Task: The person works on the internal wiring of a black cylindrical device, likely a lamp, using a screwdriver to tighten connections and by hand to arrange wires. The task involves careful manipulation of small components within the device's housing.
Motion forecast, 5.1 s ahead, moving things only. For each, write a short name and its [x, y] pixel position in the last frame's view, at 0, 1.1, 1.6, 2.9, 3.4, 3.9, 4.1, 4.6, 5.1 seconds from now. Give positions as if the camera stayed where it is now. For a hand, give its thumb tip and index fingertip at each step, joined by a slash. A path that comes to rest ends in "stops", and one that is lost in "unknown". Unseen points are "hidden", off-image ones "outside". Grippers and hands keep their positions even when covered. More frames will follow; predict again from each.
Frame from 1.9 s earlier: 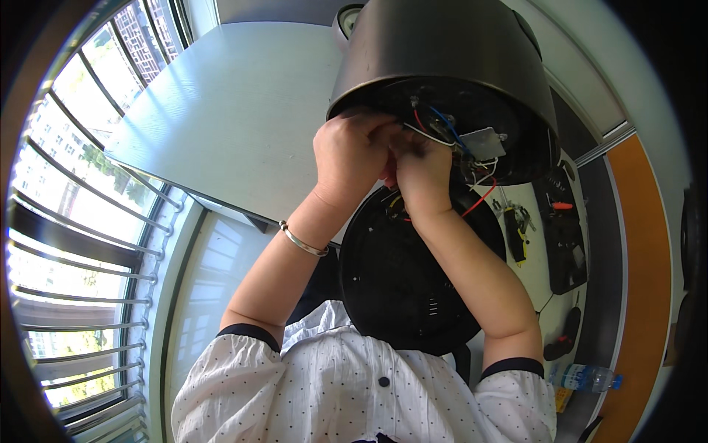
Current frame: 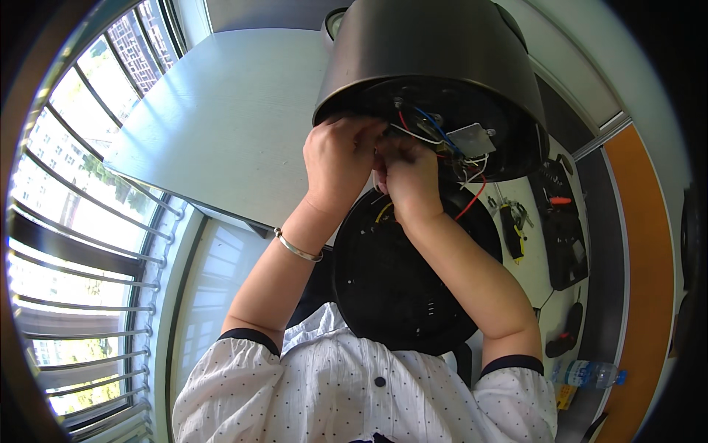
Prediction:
thin beige wire with metal terminal: hidden hidden hidden [377, 147] [377, 157] [377, 164] [376, 163] [373, 162] [370, 164]
left hand: [370, 127]/[374, 121] [371, 128]/[374, 122] [373, 133]/[370, 131] [376, 142]/[379, 152] [376, 144]/[377, 154] [377, 144]/[378, 154] [377, 143]/[378, 153] [373, 144]/[376, 151] [371, 143]/[372, 148]
right hand: [381, 140]/[372, 148] [379, 138]/[372, 152] [381, 140]/[372, 152] [384, 164]/[384, 136] [391, 167]/[390, 128] [393, 174]/[391, 130] [391, 181]/[390, 132] [539, 214]/[540, 203] [504, 229]/[514, 225]

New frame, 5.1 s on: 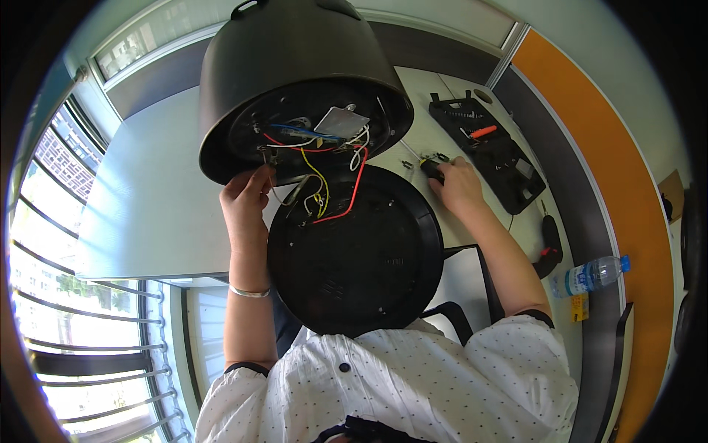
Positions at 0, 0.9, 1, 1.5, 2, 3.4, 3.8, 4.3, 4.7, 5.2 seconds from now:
black and yellow screwdriver: [428, 167] [496, 158] [514, 149] [428, 248] [351, 223] [341, 230] [339, 228] [337, 227] [336, 228] [330, 230]
right hand: [434, 183]/[442, 175] [499, 159]/[495, 160] [516, 167]/[508, 164] [448, 272]/[432, 241] [361, 251]/[373, 248] [349, 256]/[357, 250] [345, 254]/[353, 249] [345, 253]/[348, 249] [343, 254]/[349, 251] [339, 251]/[333, 252]

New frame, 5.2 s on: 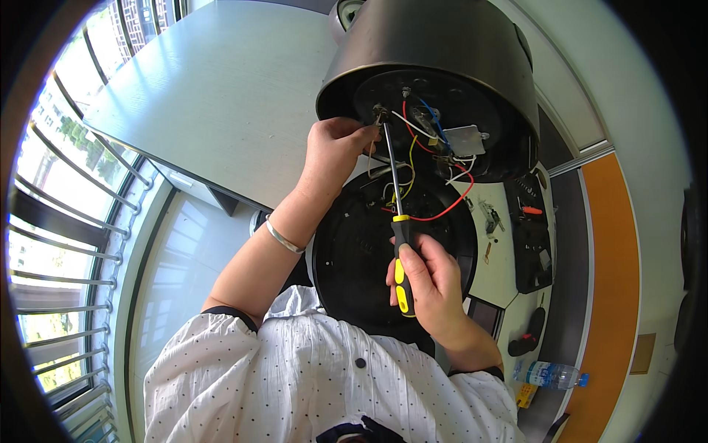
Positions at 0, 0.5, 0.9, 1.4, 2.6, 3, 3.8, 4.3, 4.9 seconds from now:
thin beige wire with metal terminal: [371, 152] [370, 150] [370, 147] [371, 145] [371, 135] stops
left hand: [374, 128]/[377, 136] [373, 128]/[374, 137] [373, 129]/[373, 140] [372, 131]/[369, 138] [395, 161]/[401, 180] stops
right hand: [405, 250]/[392, 246] [416, 240]/[378, 237] [420, 231]/[378, 232] [428, 231]/[384, 228] [417, 235]/[375, 223] [423, 233]/[374, 221] [405, 245]/[375, 226] [398, 259]/[388, 225] [391, 261]/[383, 225]

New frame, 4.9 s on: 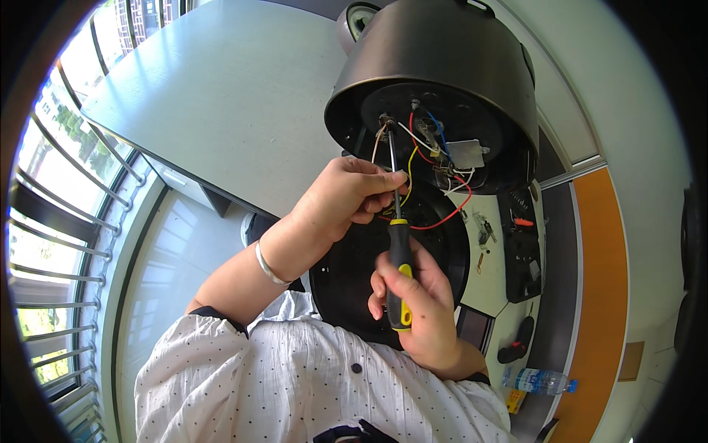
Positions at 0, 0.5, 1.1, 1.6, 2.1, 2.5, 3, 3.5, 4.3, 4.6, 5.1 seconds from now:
right hand: [394, 271]/[385, 235] [413, 264]/[390, 231] [401, 271]/[395, 224] [390, 272]/[397, 222] [419, 274]/[400, 219] [392, 280]/[411, 220] [422, 267]/[404, 220] [414, 262]/[392, 224] [428, 263]/[396, 228] [404, 263]/[396, 220] [438, 257]/[405, 228]

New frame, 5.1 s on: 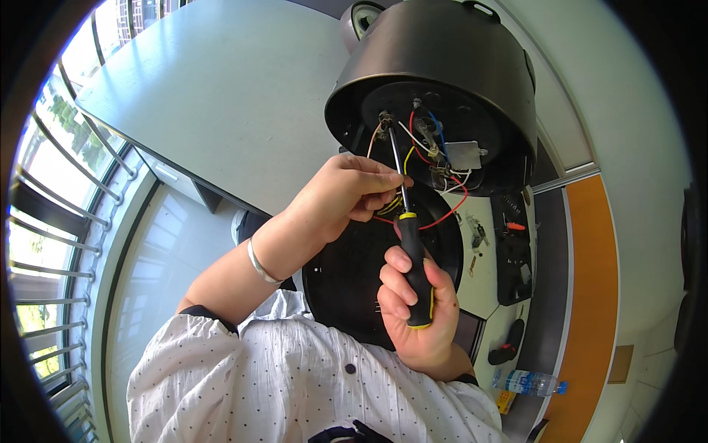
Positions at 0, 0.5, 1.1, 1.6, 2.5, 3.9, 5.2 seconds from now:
black and yellow screwdriver: [408, 223] [403, 214] [414, 256] [452, 280] [473, 278] [437, 302] [428, 273]
thin beige wire with metal terminal: [371, 144] [371, 144] [371, 144] [367, 154] [373, 155] [350, 170] [364, 168]
left hand: [398, 175]/[404, 188] [397, 165]/[393, 175] [353, 130]/[350, 132] [372, 124]/[383, 134] [378, 119]/[389, 132] [349, 147]/[356, 148] [375, 130]/[371, 131]
right hand: [436, 261]/[403, 231] [407, 260]/[392, 228] [424, 304]/[417, 254] [461, 323]/[452, 274] [476, 320]/[476, 275] [452, 336]/[448, 296] [442, 313]/[438, 272]

